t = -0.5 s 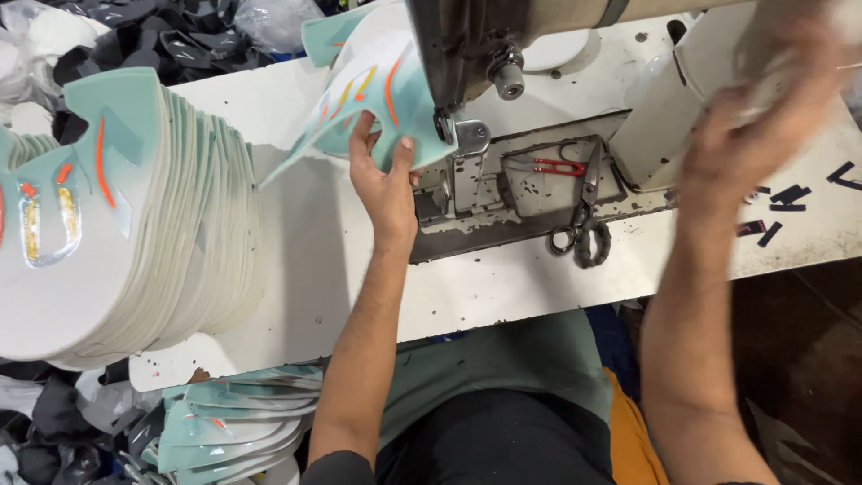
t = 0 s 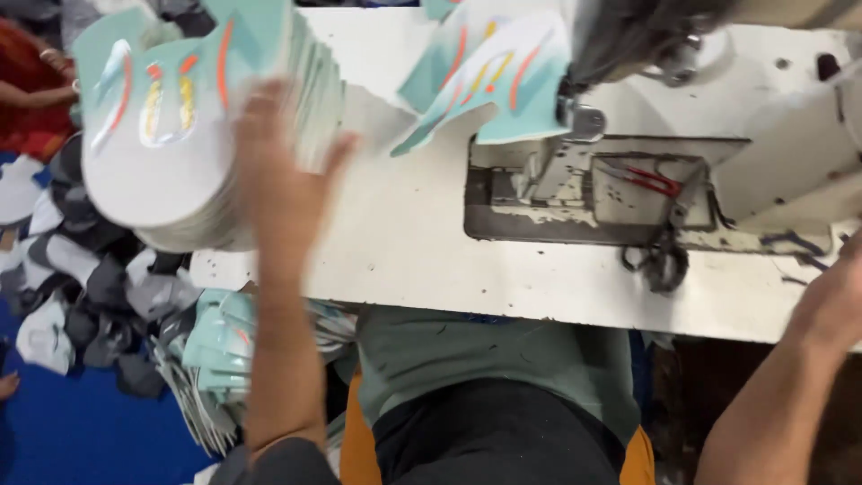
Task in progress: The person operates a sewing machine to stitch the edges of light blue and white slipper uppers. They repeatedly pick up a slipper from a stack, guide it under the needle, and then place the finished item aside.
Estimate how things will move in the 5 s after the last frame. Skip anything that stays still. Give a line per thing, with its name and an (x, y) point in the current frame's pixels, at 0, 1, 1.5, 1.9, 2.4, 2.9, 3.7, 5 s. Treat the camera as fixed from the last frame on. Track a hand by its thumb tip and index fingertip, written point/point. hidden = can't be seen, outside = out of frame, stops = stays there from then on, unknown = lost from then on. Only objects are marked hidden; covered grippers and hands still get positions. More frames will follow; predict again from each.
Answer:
light blue and white slipper upper: (172, 119) (471, 259) (506, 288) (495, 299) (490, 292) (471, 297) (470, 265) (462, 264)
small dark fabric scrap: hidden hidden (507, 258) (390, 230) hidden hidden hidden hidden
left hand: (353, 142)/(272, 87) (403, 307)/(374, 276) (530, 261)/(514, 249) (434, 227)/(443, 225) (360, 372)/(385, 355) (441, 370)/(447, 336) (439, 336)/(436, 291) (438, 331)/(427, 285)
right hand: (835, 241)/(828, 228) (541, 273)/(540, 248) (560, 284)/(550, 271) (562, 284)/(554, 278) (569, 268)/(552, 264) (556, 233)/(538, 242) (568, 154)/(544, 180) outside

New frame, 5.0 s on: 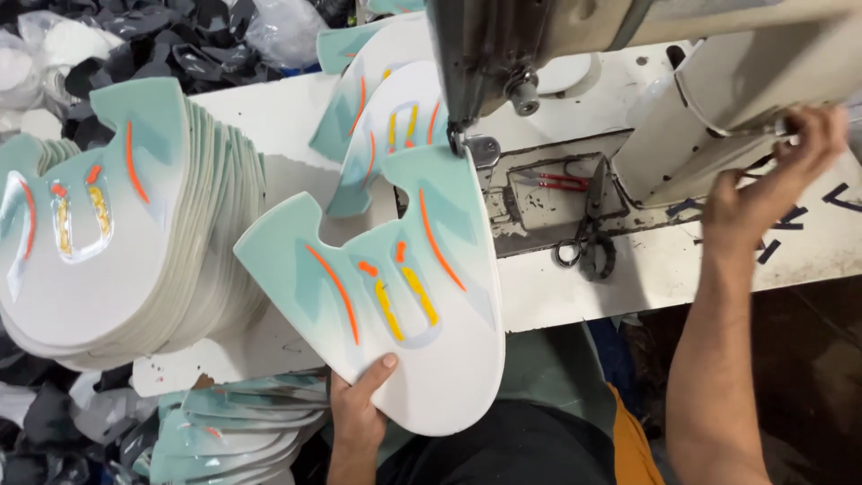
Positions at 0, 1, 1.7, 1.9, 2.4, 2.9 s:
light blue and white slipper upper: (396, 288) (392, 283) (392, 273) (388, 260) (375, 190) (366, 139)
light blue and white slipper upper: (370, 71) (356, 55) hidden hidden hidden hidden
metal sewing machine lever: (765, 128) hidden (854, 81) stops
left hand: (391, 357)/(373, 317) (396, 358)/(378, 321) (379, 335)/(358, 299) (371, 315)/(353, 282) (359, 244)/(341, 217) (355, 190)/(338, 169)
right hand: (758, 134)/(812, 99) (460, 115)/(466, 106) (486, 253)/(472, 262) (477, 245)/(462, 254) (471, 184)/(448, 197) (473, 177)/(451, 201)

